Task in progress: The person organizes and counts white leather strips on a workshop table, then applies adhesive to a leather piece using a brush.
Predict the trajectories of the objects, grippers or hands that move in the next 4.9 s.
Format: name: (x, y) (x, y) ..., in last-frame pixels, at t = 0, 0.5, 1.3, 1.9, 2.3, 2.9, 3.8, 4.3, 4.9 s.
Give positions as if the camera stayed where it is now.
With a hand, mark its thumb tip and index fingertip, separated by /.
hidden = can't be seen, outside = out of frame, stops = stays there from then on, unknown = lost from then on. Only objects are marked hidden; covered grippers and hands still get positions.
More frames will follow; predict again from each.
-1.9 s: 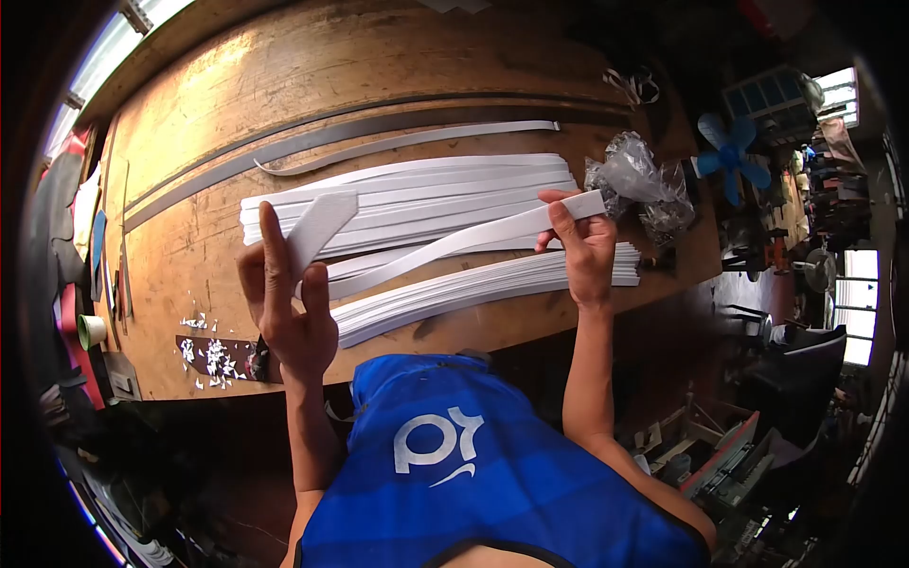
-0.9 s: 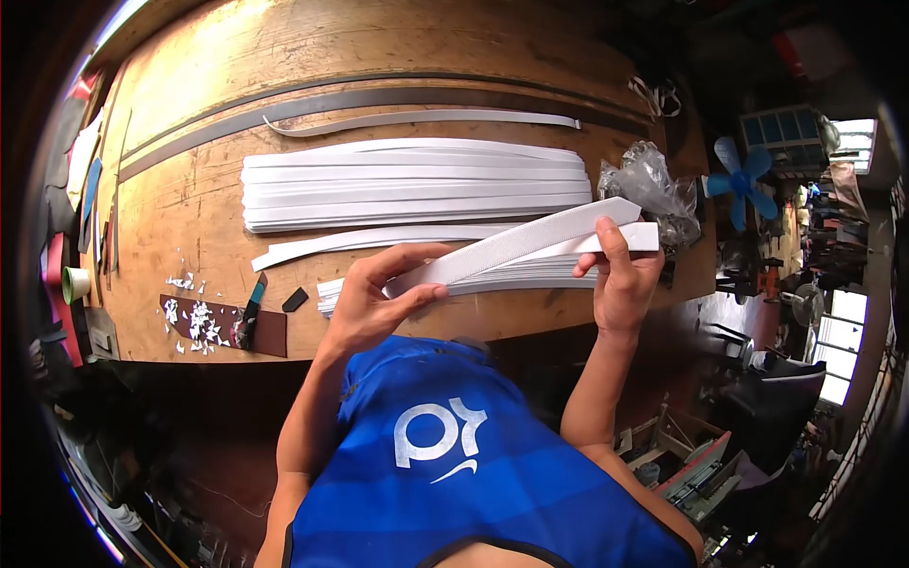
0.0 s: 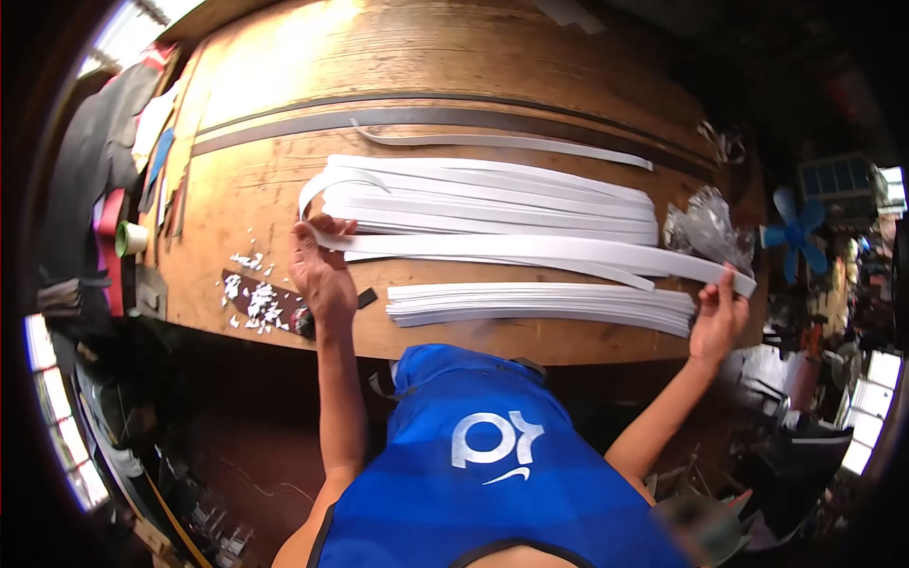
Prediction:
white leather strip with pointed tip: (476, 247) (472, 249) (454, 233) (456, 234) (450, 235) (478, 263) (491, 309) (504, 309) (514, 308)
left hand: (303, 227)/(313, 202) (294, 251)/(299, 236) (297, 237)/(307, 226) (273, 240)/(290, 219) (273, 231)/(271, 221) (254, 256)/(262, 246) (265, 256)/(278, 243) (480, 299)/(472, 290) (486, 324)/(483, 298)
right hand: (726, 274)/(722, 265) (732, 282)/(724, 267) (712, 263)/(705, 253) (702, 252)/(694, 237) (712, 256)/(706, 242) (711, 267)/(711, 256) (694, 253)/(687, 247) (529, 289)/(510, 276) (558, 313)/(542, 299)

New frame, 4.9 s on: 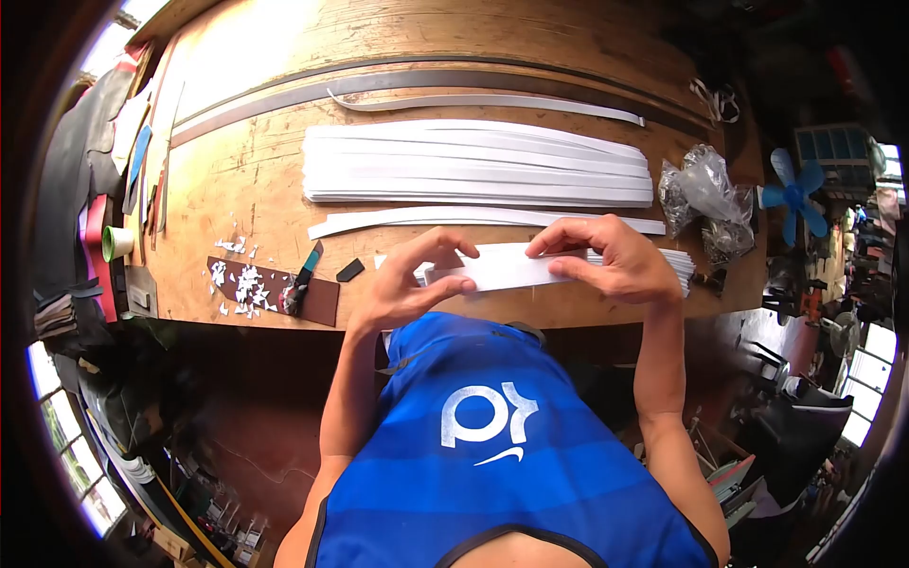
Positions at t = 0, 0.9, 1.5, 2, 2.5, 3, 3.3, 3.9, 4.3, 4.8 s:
white leather strip with pointed tip: (504, 267) (528, 260) (472, 220) (448, 219) (469, 197) (465, 184) (469, 190) hidden hidden hidden
left hand: (475, 286)/(469, 258) (485, 295)/(482, 252) (252, 234)/(259, 206) (274, 233)/(279, 213) (286, 198)/(293, 202) (314, 173)/(313, 180) (319, 181)/(311, 186) (362, 103)/(365, 103) (368, 106)/(357, 100) (331, 102)/(326, 96)
right hand: (552, 270)/(534, 255) (605, 254)/(589, 238) (738, 220)/(746, 190) (708, 228)/(714, 205) (671, 203)/(674, 196) (659, 198)/(663, 197) (655, 204)/(661, 202) (574, 113)/(574, 97) (574, 120)/(573, 107) (606, 126)/(610, 117)

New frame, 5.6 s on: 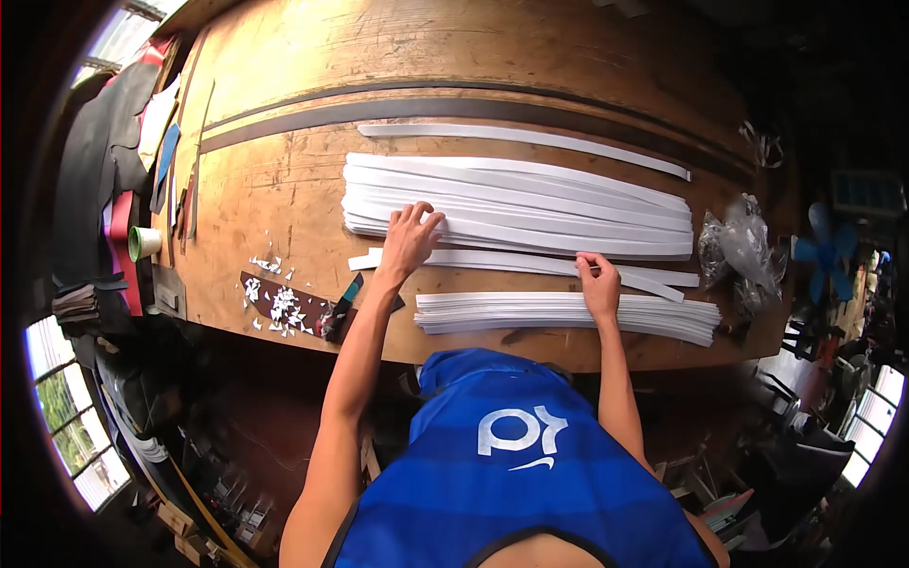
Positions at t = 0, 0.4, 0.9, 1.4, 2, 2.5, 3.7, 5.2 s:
white leather strip with pointed tip: hidden hidden hidden hidden hidden (526, 239) (553, 244) (539, 326)
left hand: (434, 235)/(440, 216) (437, 233)/(442, 216) (437, 233)/(442, 217) (435, 232)/(441, 216) (385, 179)/(381, 172) (360, 206)/(351, 222) (364, 200)/(357, 209) (533, 346)/(537, 320)
right hand: (581, 258)/(580, 256) (555, 261)/(554, 258) (602, 260)/(599, 260) (633, 255)/(629, 256) (679, 250)/(686, 257) (672, 241)/(674, 255) (682, 249)/(682, 256) (561, 351)/(569, 321)

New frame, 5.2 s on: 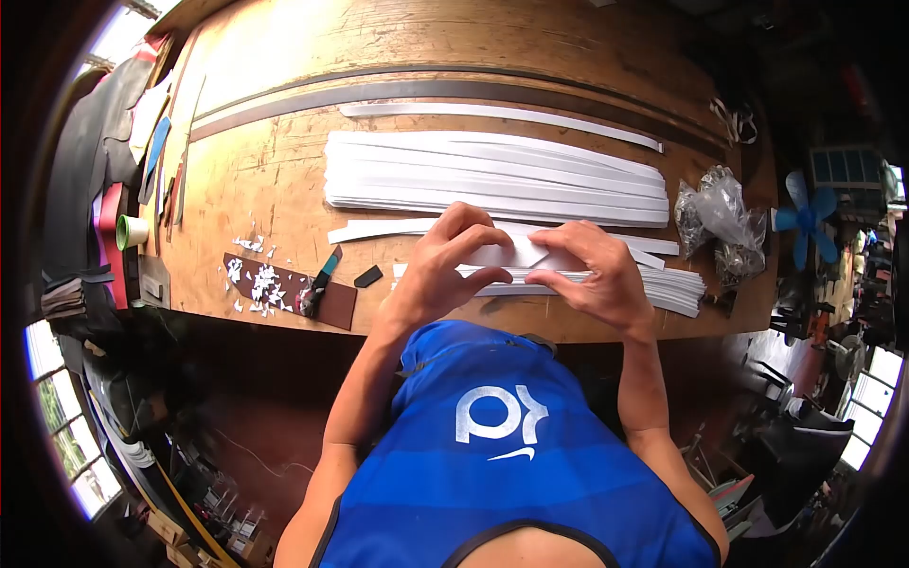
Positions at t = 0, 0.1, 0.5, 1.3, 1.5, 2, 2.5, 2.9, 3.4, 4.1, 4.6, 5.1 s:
white leather strip with pointed tip: (508, 251) (511, 265) (544, 286) (553, 302) (554, 301) (510, 296) (513, 195) (508, 197) (503, 198) hidden hidden hidden
white leather strip with square ends: (504, 230) (504, 230) (504, 230) (504, 230) (504, 230) (504, 230) (504, 230) (504, 230) (504, 230) (499, 225) (493, 245) (497, 288)
left hand: (505, 278)/(506, 243) (509, 285)/(511, 252) (493, 308)/(496, 281) (508, 333)/(517, 300) (511, 338)/(519, 299) (319, 219)/(326, 199) (326, 179)/(324, 174) (337, 175)/(332, 174) (321, 186)/(313, 184) (342, 235)/(338, 231) (323, 299)/(324, 292) (323, 313)/(323, 311)
right hand: (534, 277)/(538, 241) (537, 284)/(538, 250) (602, 295)/(602, 262) (623, 308)/(619, 274) (626, 302)/(624, 271) (726, 227)/(719, 207) (673, 213)/(670, 219) (660, 212)/(659, 216) (664, 218)/(664, 219) (523, 258)/(517, 258) (532, 238)/(527, 231) (663, 297)/(663, 284)

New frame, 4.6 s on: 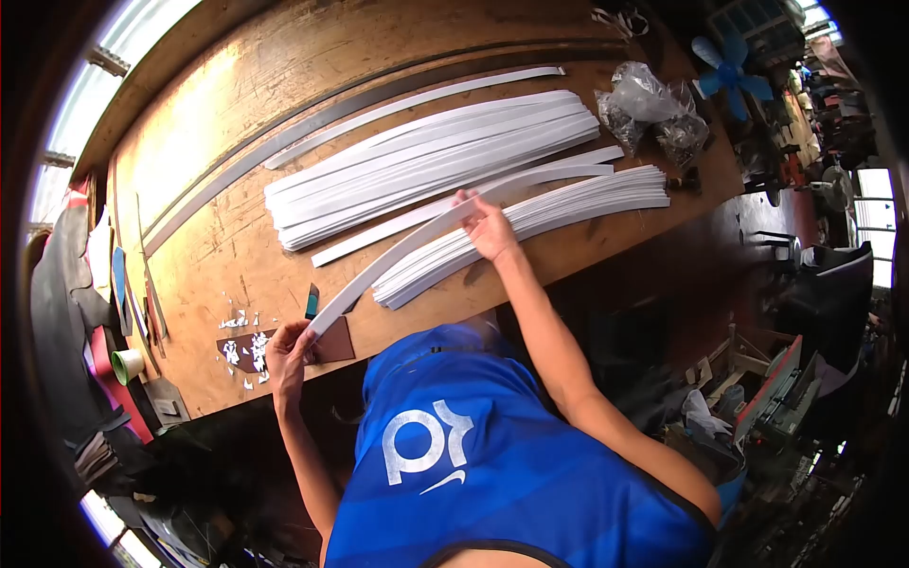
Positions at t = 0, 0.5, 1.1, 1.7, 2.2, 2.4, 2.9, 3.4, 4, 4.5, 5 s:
white leather strip with square ends: (447, 220) (471, 259) (490, 273) (483, 272) (482, 271) (489, 269) (459, 275) (500, 196) (489, 279) (492, 289) (497, 287)
left hand: (312, 330)/(311, 325) (320, 349)/(320, 347) (345, 348)/(345, 344) (345, 353)/(342, 343) (352, 356)/(344, 344) (357, 354)/(349, 347) (309, 346)/(301, 328) (394, 306)/(399, 296) (345, 337)/(340, 334) (351, 333)/(351, 325) (352, 333)/(349, 322)
right hand: (478, 196)/(471, 193) (624, 193)/(619, 183) (616, 233)/(611, 242) (489, 359)/(493, 362) (437, 322)/(436, 317) (407, 325)/(401, 315) (359, 326)/(362, 314) (668, 25)/(665, 18) (622, 220)/(619, 222) (593, 238)/(599, 234) (427, 282)/(409, 252)

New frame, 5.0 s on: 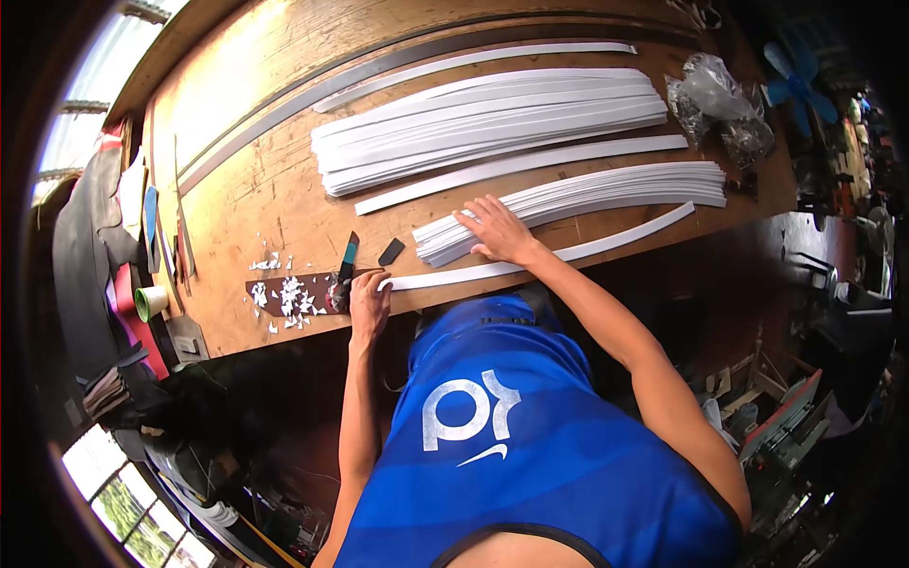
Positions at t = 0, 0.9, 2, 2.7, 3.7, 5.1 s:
narrow bundle of white leather strips: (568, 196) (549, 160) (691, 109) (593, 207) (583, 214) (585, 208)
left hand: (389, 286)/(387, 275) (420, 247)/(415, 229) (531, 225)/(528, 198) (471, 236)/(468, 221) (465, 236)/(461, 218) (478, 242)/(485, 198)
right hand: (475, 244)/(460, 211) (454, 188)/(452, 148) unknown

